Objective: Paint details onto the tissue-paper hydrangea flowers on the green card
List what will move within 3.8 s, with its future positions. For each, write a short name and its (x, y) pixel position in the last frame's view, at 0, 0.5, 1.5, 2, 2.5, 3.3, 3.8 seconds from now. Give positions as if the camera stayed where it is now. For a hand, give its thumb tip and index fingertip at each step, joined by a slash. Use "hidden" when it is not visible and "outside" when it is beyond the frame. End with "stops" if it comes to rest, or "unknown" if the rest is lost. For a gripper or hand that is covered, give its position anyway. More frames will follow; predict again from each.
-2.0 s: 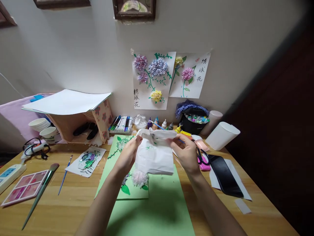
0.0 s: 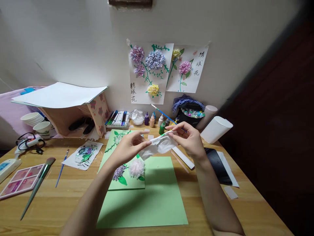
white paint-stained tissue: (158, 145) (153, 139) (159, 144) (154, 139) (155, 142) stops
thin blue paintbrush: (164, 115) (148, 126) (195, 110) (200, 111) (189, 124) (172, 145) (171, 139)
left hand: (151, 143)/(150, 134) (151, 134)/(154, 137) (160, 142)/(158, 139) (170, 151)/(161, 141) (89, 174)/(94, 170) (105, 169)/(104, 172) (107, 161)/(108, 162)
right hand: (169, 134)/(174, 132) (159, 145)/(155, 146) (193, 130)/(192, 124) (197, 135)/(196, 121) unknown

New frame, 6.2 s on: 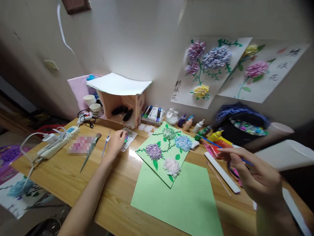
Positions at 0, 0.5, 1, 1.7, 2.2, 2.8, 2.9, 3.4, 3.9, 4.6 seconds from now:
thin blue paintbrush: hidden (137, 154) (134, 155) (122, 145) (119, 150) stops
small flower-shaped paint palette: (126, 138) (126, 138) (126, 138) (112, 135) (130, 139) (132, 142) (131, 142) (127, 146) (125, 147) (125, 147)
peach paint squeeze bottle: (188, 124) (188, 124) (188, 124) (188, 124) (188, 124) (187, 121) (187, 121) (186, 117) (135, 143) (130, 137)
left hand: (126, 133)/(127, 134) (115, 138)/(115, 140) (116, 141)/(116, 143) (108, 135)/(107, 137) (126, 139)/(123, 141) (128, 141)/(126, 142) (127, 140)/(125, 142) (125, 142)/(123, 145) (114, 136)/(118, 140) (128, 143)/(131, 136)

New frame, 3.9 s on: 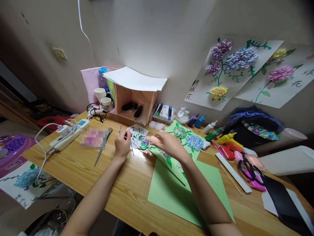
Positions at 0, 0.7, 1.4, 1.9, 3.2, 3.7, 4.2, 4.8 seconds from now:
peach paint squeeze bottle: (153, 140) (146, 133) (145, 137) (146, 138) (145, 137) (157, 126) (199, 124) (216, 136)
left hand: (129, 131)/(133, 136) (146, 139)/(147, 132) (148, 140)/(147, 135) (148, 141)/(146, 137) (149, 140)/(146, 135) (120, 127)/(124, 127) (128, 129)/(129, 130) (128, 130)/(127, 129)
right hand: (151, 142)/(154, 142) (145, 140)/(145, 133) (144, 141)/(146, 137) (144, 142)/(146, 141) (143, 141)/(146, 138) (154, 127)/(159, 123) (206, 118)/(196, 122) (220, 135)/(214, 131)

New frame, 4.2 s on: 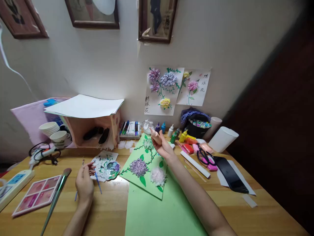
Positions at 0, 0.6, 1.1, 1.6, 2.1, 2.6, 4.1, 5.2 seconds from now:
thin blue paintbrush: (98, 182) (98, 182) (98, 182) (98, 182) (98, 182) (96, 173) (147, 151) (145, 167)
small flower-shaped paint palette: (109, 170) (109, 170) (109, 170) (109, 170) (109, 170) (109, 170) (110, 166) (126, 168)
peach paint squeeze bottle: (156, 136) (169, 142) (168, 145) (165, 128) (165, 132) stops
right hand: (159, 129)/(154, 135) (174, 140)/(169, 138) (173, 141)/(164, 144) (164, 124)/(164, 122) (160, 132)/(162, 130) (149, 142)/(151, 140) (145, 151)/(139, 154) (143, 167)/(139, 172)

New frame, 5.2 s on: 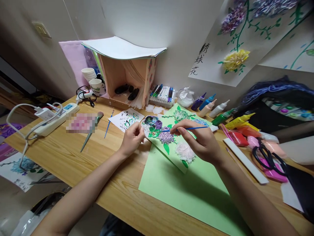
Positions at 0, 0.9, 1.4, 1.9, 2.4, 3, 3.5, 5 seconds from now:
thin blue paintbrush: (183, 129) (178, 131) (177, 134) (177, 131) (177, 129) (175, 132) (176, 130) (177, 129)
right hand: (179, 130)/(172, 133) (175, 133)/(170, 135) (173, 134)/(167, 136) (175, 132)/(169, 134) stops

